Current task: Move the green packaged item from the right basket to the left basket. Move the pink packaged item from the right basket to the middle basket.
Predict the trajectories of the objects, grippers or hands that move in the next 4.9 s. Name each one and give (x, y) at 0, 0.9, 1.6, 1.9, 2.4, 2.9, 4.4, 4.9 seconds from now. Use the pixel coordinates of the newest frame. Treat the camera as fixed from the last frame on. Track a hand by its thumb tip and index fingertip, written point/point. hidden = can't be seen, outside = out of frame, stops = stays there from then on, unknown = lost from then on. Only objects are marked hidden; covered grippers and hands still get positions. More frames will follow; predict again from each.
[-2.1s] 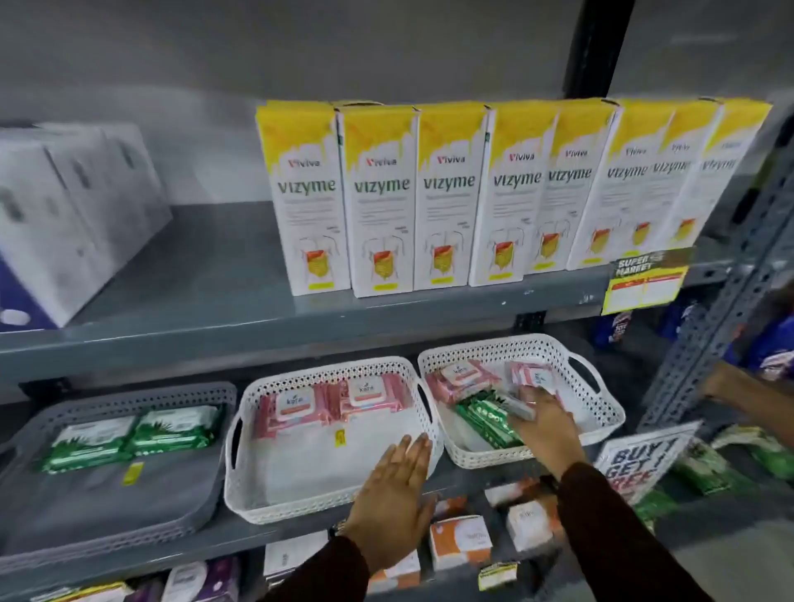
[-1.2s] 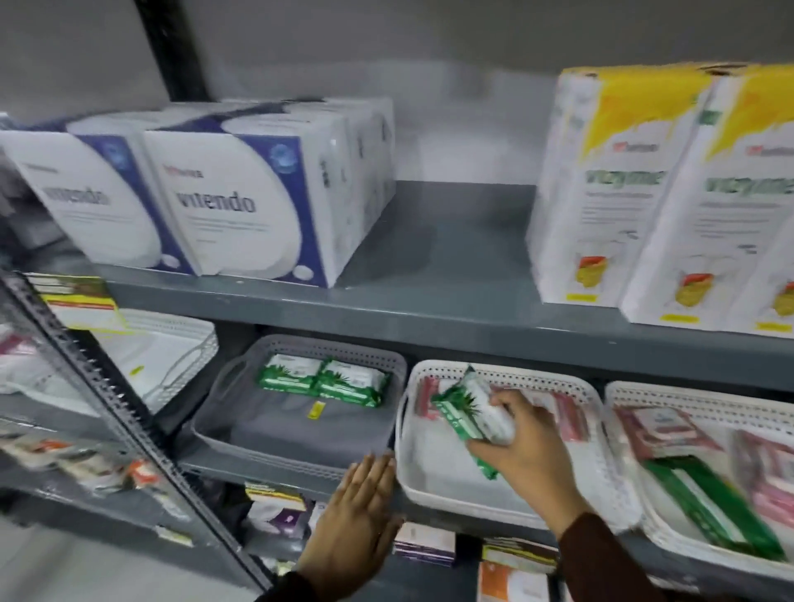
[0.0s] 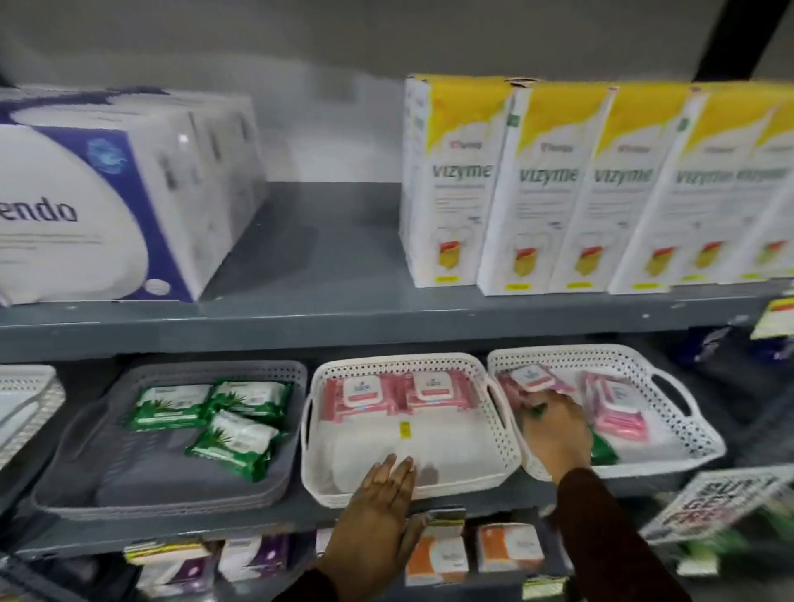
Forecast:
green and white wipes pack: (581, 438) (457, 398) (156, 443) (151, 453) stops
pink Kara wipes pack: (533, 381) (533, 381) (533, 381) (533, 381) (533, 381) (532, 389) (467, 423) (479, 442)
left hand: (426, 517)/(414, 472) (340, 504)/(327, 463) (116, 518)/(116, 487) (181, 500)/(186, 479) (428, 484)/(417, 474) (440, 481)/(431, 466) (446, 483)/(432, 463) (473, 478)/(458, 455)
right hand: (522, 411)/(528, 405) (473, 402)/(458, 399) (175, 455)/(150, 448) (241, 437)/(222, 423) (562, 423)/(558, 401) (529, 416)/(518, 385) (461, 404)/(459, 392) (601, 418)/(630, 395)

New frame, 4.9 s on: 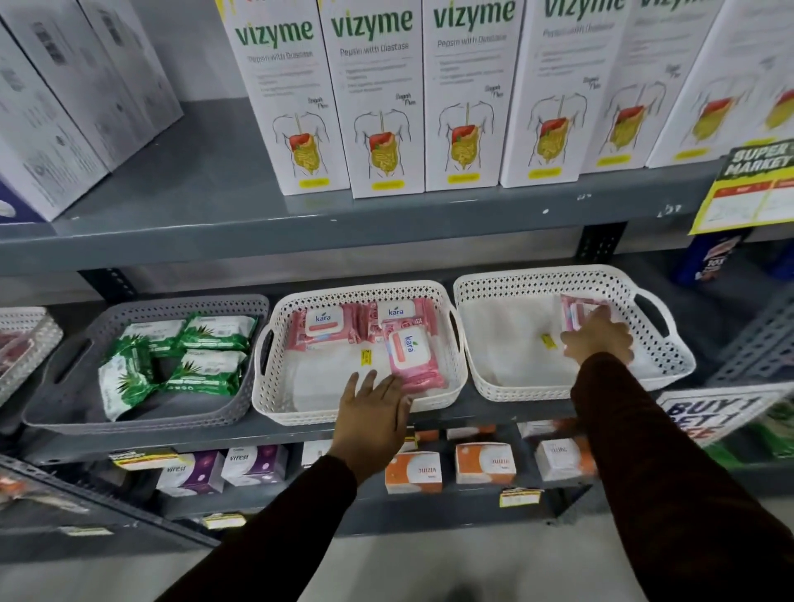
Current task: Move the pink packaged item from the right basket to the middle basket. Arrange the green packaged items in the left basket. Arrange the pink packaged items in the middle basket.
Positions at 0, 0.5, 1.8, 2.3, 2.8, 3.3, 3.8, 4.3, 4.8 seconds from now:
pink Kara wipes pack: (412, 355) (412, 355) (392, 354) stops
pink Kara wipes pack: (587, 321) (379, 314) (329, 364) stops
left hand: (406, 397)/(402, 377) (321, 414)/(308, 381) (334, 367)/(337, 334) (239, 362)/(245, 334) (172, 380)/(189, 367) (134, 356)/(116, 387) (129, 402)/(141, 348) (137, 377)/(144, 343) (179, 358)/(182, 334)
right hand: (565, 340)/(602, 316) (388, 348)/(394, 316) (410, 369)/(380, 346) (365, 355)/(354, 334) (236, 375)/(206, 359) (233, 374)/(223, 353) (179, 376)/(183, 345) (160, 386)/(172, 353) (216, 339)/(226, 312)

